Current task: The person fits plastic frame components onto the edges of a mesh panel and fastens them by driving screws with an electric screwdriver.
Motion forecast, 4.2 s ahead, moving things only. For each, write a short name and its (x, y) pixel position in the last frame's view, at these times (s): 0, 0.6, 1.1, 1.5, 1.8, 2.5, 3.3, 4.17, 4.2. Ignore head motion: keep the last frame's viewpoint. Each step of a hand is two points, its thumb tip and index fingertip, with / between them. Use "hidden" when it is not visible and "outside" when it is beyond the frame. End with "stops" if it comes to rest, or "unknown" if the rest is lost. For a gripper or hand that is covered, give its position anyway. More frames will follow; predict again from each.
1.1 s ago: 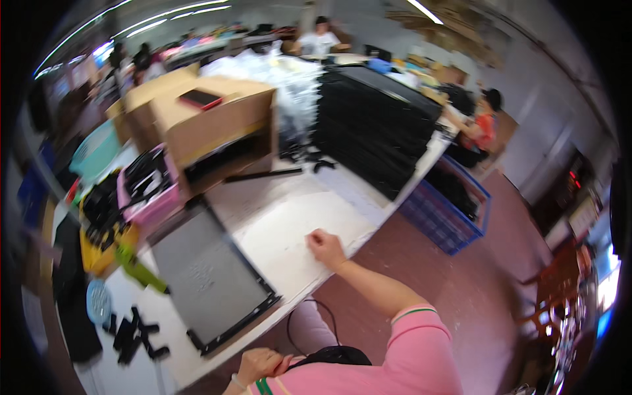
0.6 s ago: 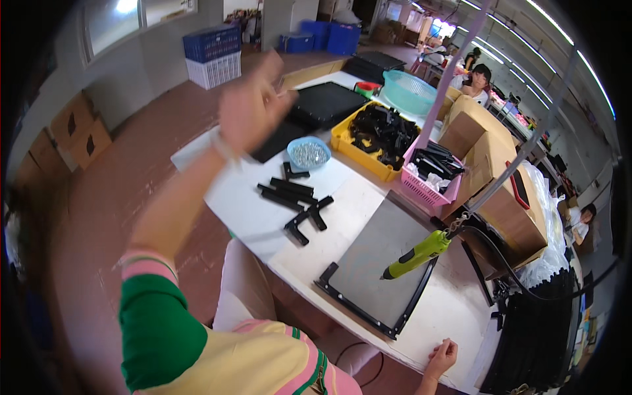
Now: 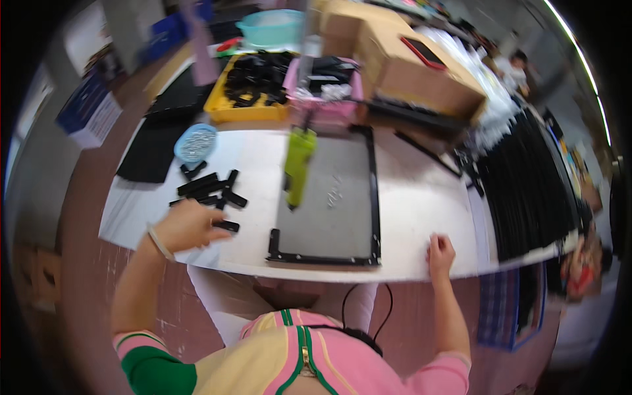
left hand: (227, 240)/(223, 227) (335, 206)/(336, 205) (335, 204)/(333, 205) (338, 196)/(340, 196) (335, 227)/(342, 225) (295, 268)/(303, 261) (246, 228)/(243, 222) (250, 233)/(249, 229) (251, 234)/(249, 230)
right hand: (433, 236)/(431, 242) (429, 232)/(429, 237) (426, 232)/(426, 234) (426, 232)/(425, 235) (426, 231)/(425, 234) (428, 232)/(426, 236) (427, 232)/(426, 236) (521, 218)/(526, 203) (544, 220)/(548, 202)

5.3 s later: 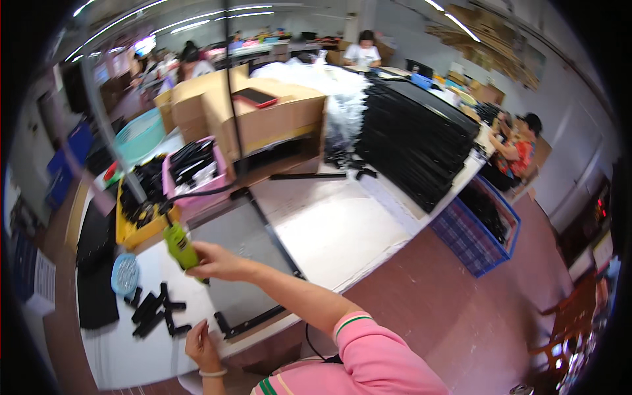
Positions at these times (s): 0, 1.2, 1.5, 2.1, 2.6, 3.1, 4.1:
green electric screwdriver: (184, 252) (228, 283) (210, 305) (216, 312) (221, 300) (232, 295) (238, 297)
left hand: (204, 328)/(204, 323) (255, 321)/(249, 314) (268, 325)/(257, 312) (270, 329)/(257, 312) (268, 320)/(257, 302) (271, 318)/(264, 316) (273, 318)/(266, 317)
right hand: (189, 278)/(179, 253) (237, 279)/(240, 270) (240, 276)/(242, 264) (243, 288)/(247, 281) (242, 286)/(247, 279) (246, 281)/(252, 276) (258, 272)/(262, 269)

